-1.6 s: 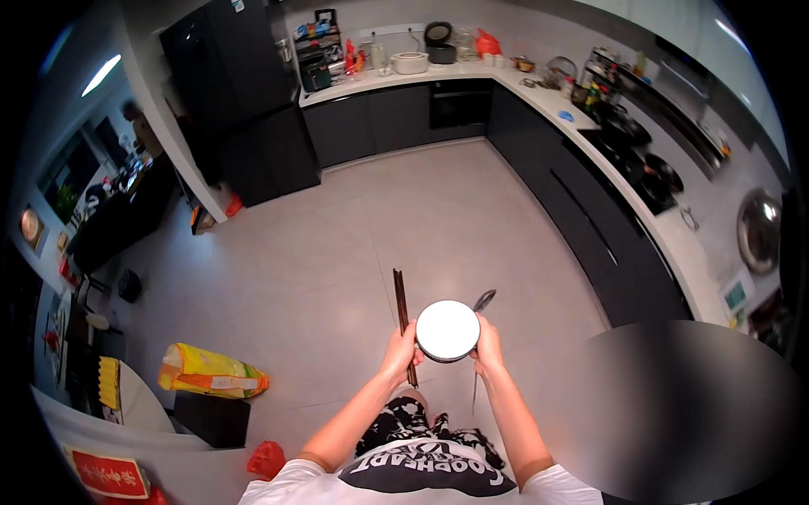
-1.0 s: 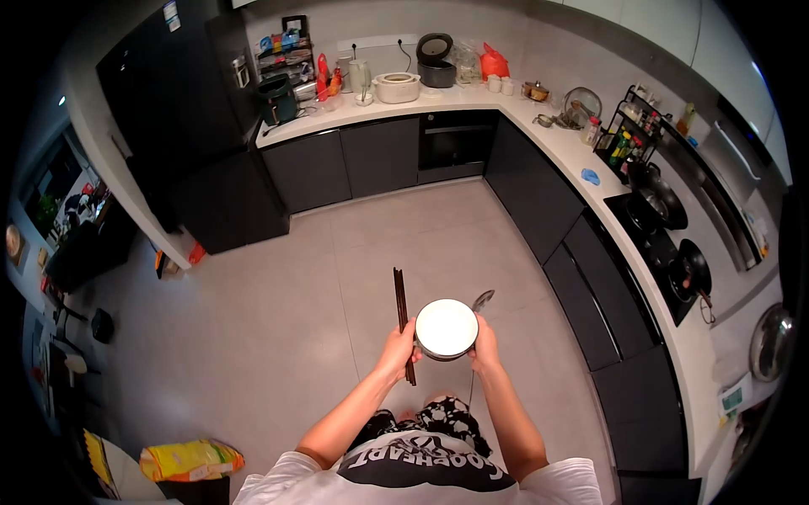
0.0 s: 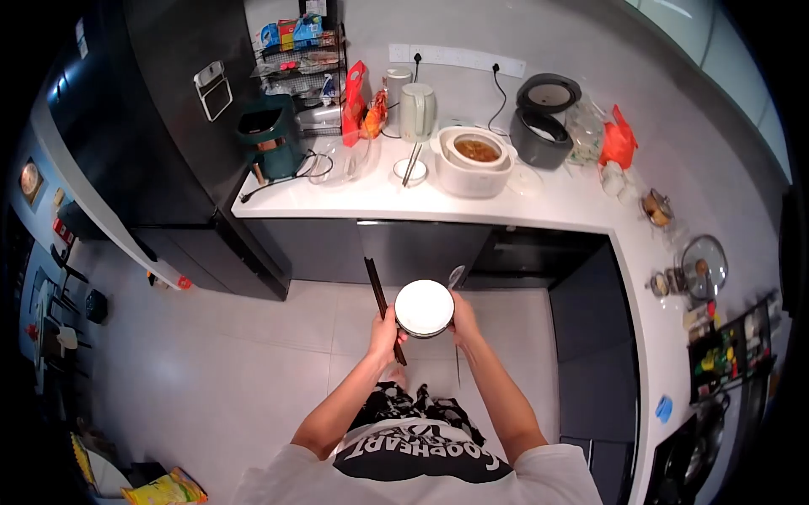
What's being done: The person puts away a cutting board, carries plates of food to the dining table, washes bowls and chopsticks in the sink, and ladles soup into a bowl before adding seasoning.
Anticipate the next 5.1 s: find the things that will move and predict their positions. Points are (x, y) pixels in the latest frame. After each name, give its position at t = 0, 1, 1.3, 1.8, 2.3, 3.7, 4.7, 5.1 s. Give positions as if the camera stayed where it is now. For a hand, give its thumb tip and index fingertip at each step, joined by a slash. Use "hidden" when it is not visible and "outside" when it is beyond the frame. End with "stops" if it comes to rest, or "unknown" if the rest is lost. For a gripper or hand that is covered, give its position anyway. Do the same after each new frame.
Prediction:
white bowl with dark rim: (423, 308) (416, 183) (404, 179) (400, 172) (399, 170) (401, 153) (420, 165) (419, 163)
stack of white bowls: (425, 318) hidden hidden (401, 175) (405, 167) stops
bundle of dark chopsticks: (383, 311) (393, 194) (383, 190) (380, 185) (374, 190) (405, 158) (413, 173) (415, 173)
metal ladle with gray handle: (455, 309) (430, 202) (425, 185) (422, 177) (437, 175) (507, 151) (501, 142) (497, 137)
left hand: (391, 302)/(400, 310) (396, 189)/(404, 195) (386, 183)/(392, 190) (382, 178)/(388, 184) (391, 195)/(389, 199) (389, 158)/(403, 143) (422, 172)/(422, 174) (423, 172)/(422, 173)
right hand: (452, 287)/(441, 296) (425, 177)/(417, 182) (414, 172)/(407, 176) (413, 168)/(409, 174) (436, 175)/(434, 181) (526, 154)/(524, 153) (514, 154)/(508, 148) (508, 148)/(502, 142)

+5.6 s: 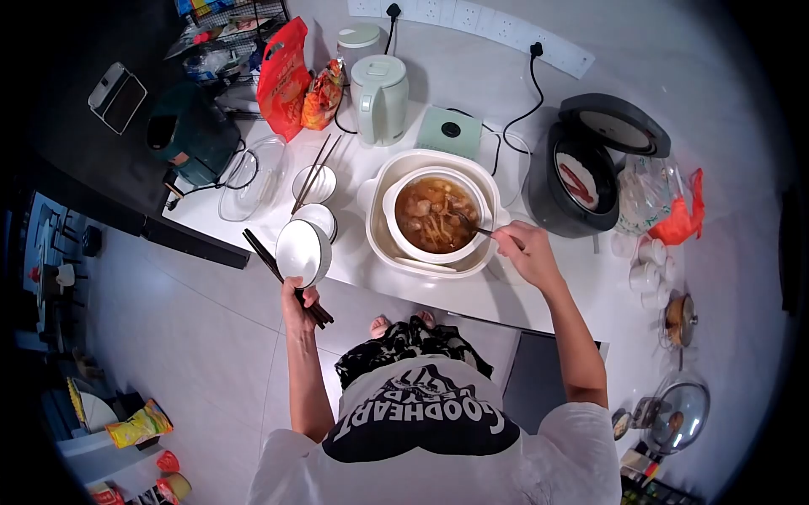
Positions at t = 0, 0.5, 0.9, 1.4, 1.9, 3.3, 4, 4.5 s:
white bowl with dark rim: (302, 252) (308, 253) (314, 252) (316, 252) (317, 258) (321, 253) stops
metal ladle with gray handle: (485, 232) (467, 234) (486, 226) (469, 226) (482, 236) (465, 223) (465, 237) (488, 237)
right hand: (500, 237)/(498, 237) (493, 225)/(482, 228) (507, 242)/(500, 237) (480, 251)/(473, 239) (501, 234)/(494, 236) (481, 266)/(475, 253) (486, 233)/(474, 236) (520, 241)/(508, 241)

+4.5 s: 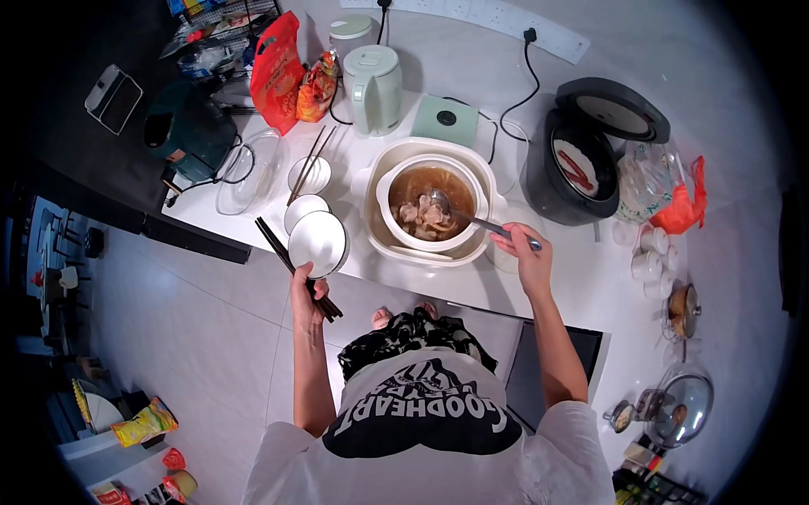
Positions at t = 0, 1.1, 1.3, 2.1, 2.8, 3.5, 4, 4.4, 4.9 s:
white bowl with dark rim: (317, 244) (323, 247) (325, 245) (333, 240) (364, 222) (381, 214) (366, 220) (370, 223) (374, 221)
bundle of dark chopsticks: (296, 269) (300, 271) (302, 269) (307, 263) (330, 241) (345, 232) (335, 239) stops
metal ladle with gray handle: (483, 223) (475, 211) (470, 216) (474, 227) (496, 201) (429, 232) (468, 218) (470, 219) (483, 198)
left hand: (308, 263)/(312, 265) (312, 265)/(316, 265) (314, 263)/(319, 264) (322, 257)/(326, 259) (348, 230)/(345, 231) (357, 217)/(363, 223) (338, 225)/(347, 230) (342, 227)/(350, 231) (346, 225)/(353, 231)
right hand: (515, 227)/(504, 228) (494, 225)/(489, 220) (487, 228)/(481, 225) (511, 222)/(500, 226) (553, 196)/(538, 200) (465, 282)/(458, 271) (503, 225)/(490, 224) (508, 216)/(497, 221) (542, 193)/(526, 199)

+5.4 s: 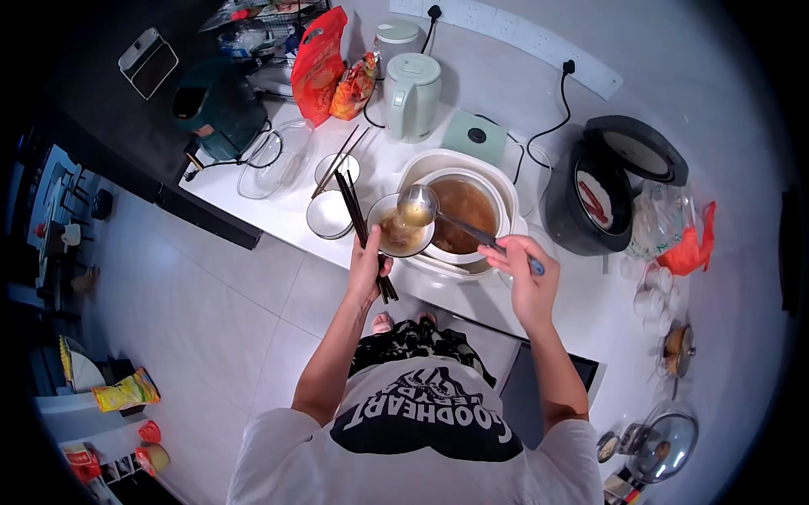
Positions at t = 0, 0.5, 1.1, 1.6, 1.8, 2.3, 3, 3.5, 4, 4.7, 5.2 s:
white bowl with dark rim: (401, 226) (399, 225) (400, 225) (400, 226) (400, 228) (400, 226) (400, 226) (401, 228) (400, 226) (398, 237) (402, 245)
bundle of dark chopsticks: (365, 236) (366, 237) (367, 239) (367, 239) (365, 238) (366, 237) (367, 238) (367, 239) (366, 238) (353, 244) (353, 248)
metal ladle with gray handle: (466, 229) (490, 230) (500, 234) (495, 223) (473, 227) (491, 229) (505, 232) (475, 227) (483, 242) (499, 246) (499, 246)
right hand: (512, 244)/(497, 243) (510, 258)/(503, 251) (547, 239)/(534, 242) (554, 221)/(539, 226) (527, 230)/(510, 234) (513, 263)/(506, 256) (556, 236)/(542, 240) (533, 230)/(516, 235) (505, 277)/(498, 270) (506, 268)/(531, 243) (430, 260)/(425, 242)

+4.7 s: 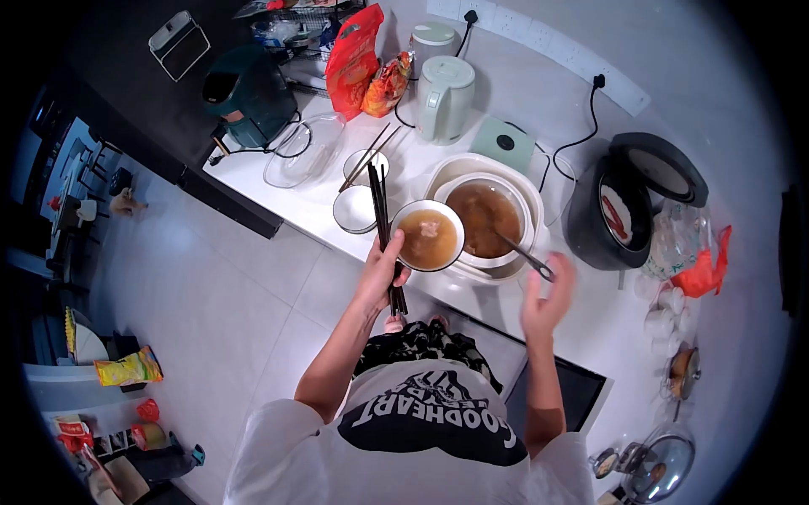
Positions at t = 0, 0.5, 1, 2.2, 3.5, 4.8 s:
white bowl with dark rim: (427, 236) (431, 245) (447, 251) (571, 396) outside hidden
bundle of dark chopsticks: (386, 239) (387, 241) (370, 186) (369, 206) stops
left hand: (398, 230)/(402, 237) (401, 233)/(406, 239) (372, 212)/(364, 206) (524, 338)/(534, 322) outside outside
right hand: (530, 274)/(556, 252) (458, 260)/(453, 243) (469, 274)/(466, 253) (563, 415)/(572, 401) unknown

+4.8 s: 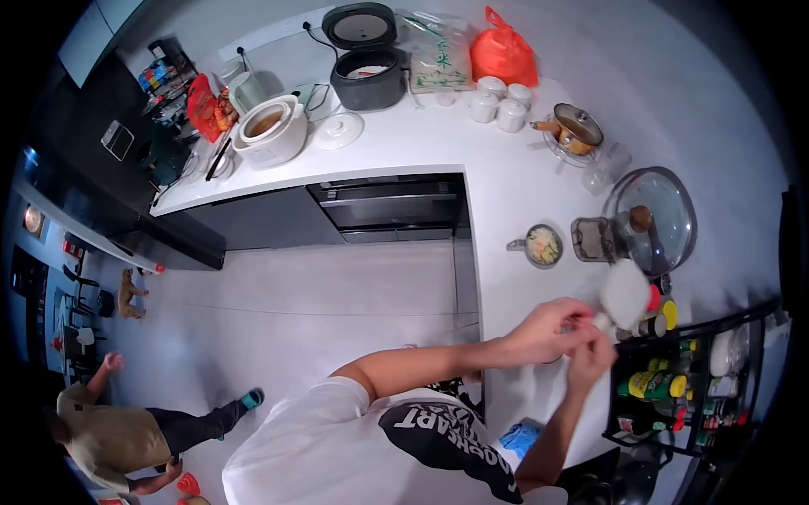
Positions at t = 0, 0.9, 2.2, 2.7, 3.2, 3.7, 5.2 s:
clear seasoning container with white lid: (619, 300) (506, 293) (544, 321) (544, 327) (541, 333) (530, 339) (568, 401)
small white seasoning spoon: hidden (495, 284) hidden (514, 330) (568, 358) (555, 361) hidden
left hand: (589, 333)/(590, 318) (459, 287)/(470, 283) (461, 323)/(457, 314) (463, 323)/(460, 317) (464, 315)/(468, 308) (456, 317)/(463, 311) (555, 395)/(549, 400)
right hand: (586, 327)/(579, 324) (486, 339)/(489, 326) (498, 337)/(497, 338) (536, 338)/(527, 341) (580, 373)/(574, 373) (565, 370)/(560, 369) (563, 432)/(573, 425)

